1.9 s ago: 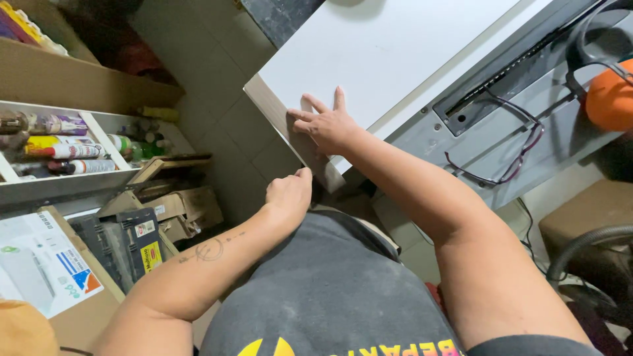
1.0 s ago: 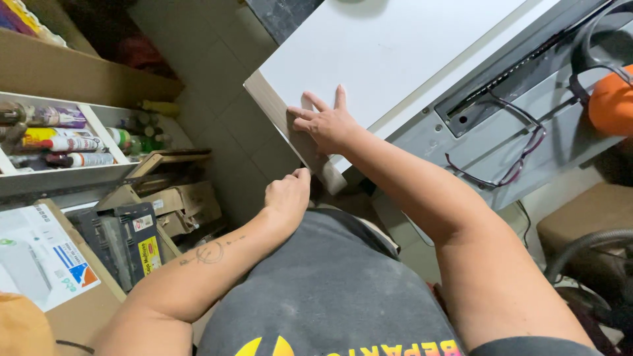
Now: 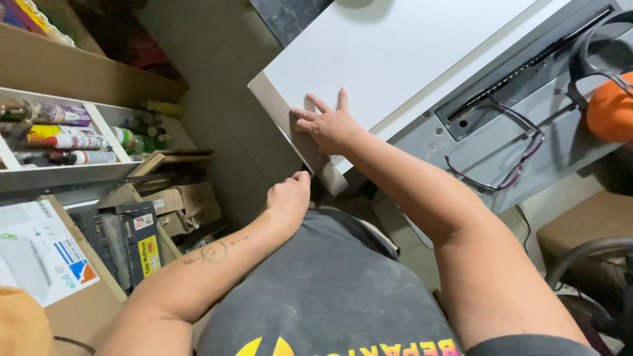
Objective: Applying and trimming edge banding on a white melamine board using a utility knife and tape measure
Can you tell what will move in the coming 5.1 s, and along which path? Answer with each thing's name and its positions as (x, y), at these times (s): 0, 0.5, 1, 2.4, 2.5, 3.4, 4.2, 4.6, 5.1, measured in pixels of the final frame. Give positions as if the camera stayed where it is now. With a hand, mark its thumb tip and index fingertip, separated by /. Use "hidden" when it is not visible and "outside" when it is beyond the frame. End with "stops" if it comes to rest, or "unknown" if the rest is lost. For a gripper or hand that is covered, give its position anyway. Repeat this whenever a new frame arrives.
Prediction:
red and black utility knife: (307, 175) (307, 179) (297, 188) (267, 77) (266, 75) (235, 45) (350, 80) (311, 138) (246, 93)
short wood-grain edge banding strip: (287, 121) (287, 123) (289, 123) (299, 126) (302, 127) (277, 48) (382, 10) stops
long wood-grain edge banding strip: hidden hidden (334, 182) (330, 183) (329, 181) (325, 172) (327, 187) (331, 158) (298, 137)
left hand: (294, 185)/(294, 182) (291, 189)/(292, 185) (282, 195)/(282, 192) (277, 104)/(256, 66) (275, 96)/(257, 67) (254, 31)/(250, 39) (358, 101)/(356, 93) (325, 161)/(312, 155) (264, 105)/(254, 104)
right hand: (323, 156)/(301, 131) (323, 158)/(301, 132) (322, 155)/(300, 131) (326, 171)/(313, 158) (327, 176)/(313, 157) (341, 177)/(327, 153) (348, 179)/(351, 169) (333, 165)/(341, 150) (337, 177)/(345, 179)

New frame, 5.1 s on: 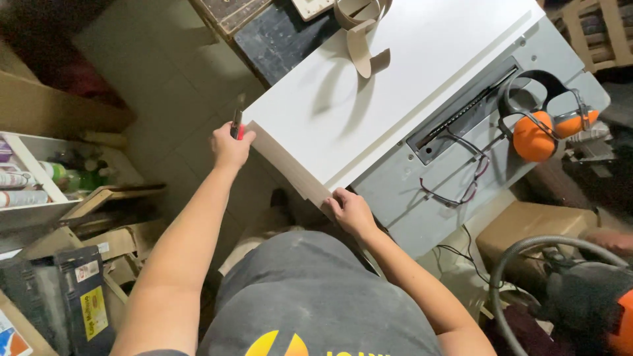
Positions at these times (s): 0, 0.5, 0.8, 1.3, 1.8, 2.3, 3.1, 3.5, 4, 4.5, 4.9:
red and black utility knife: (237, 125) (238, 104) (244, 100) (246, 96) (239, 97) (234, 95) (237, 93) (238, 94) (240, 179) (302, 203) (306, 203)
long wood-grain edge banding strip: (289, 166) (283, 155) (282, 153) (283, 153) (279, 153) (271, 149) stops
left hand: (254, 136)/(245, 135) (249, 119)/(240, 115) (253, 117)/(249, 113) (252, 116)/(248, 110) (249, 118)/(244, 112) (240, 115)/(235, 110) (241, 113)/(239, 108) (244, 112)/(241, 107) (253, 190)/(239, 175) (301, 211)/(293, 207) (302, 211)/(294, 210)
right hand: (328, 201)/(333, 203) (319, 195)/(322, 198) (319, 193)/(323, 197) (319, 196)/(324, 197) (319, 196)/(321, 184) (305, 198)/(300, 187) (311, 182)/(298, 179) (311, 177)/(286, 165) (312, 181)/(277, 158) (315, 184)/(280, 161) (307, 176)/(279, 162)

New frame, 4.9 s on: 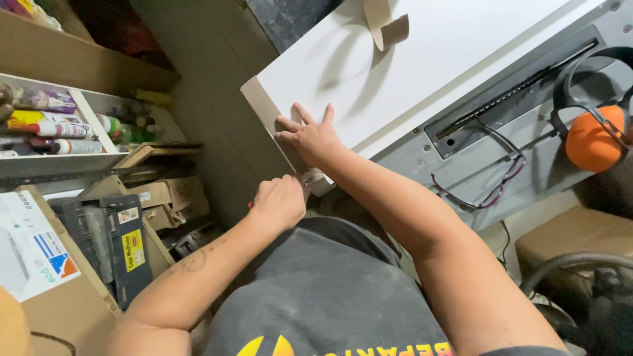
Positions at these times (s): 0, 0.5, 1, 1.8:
right hand: (309, 157)/(282, 140) (304, 146)/(282, 142) stops

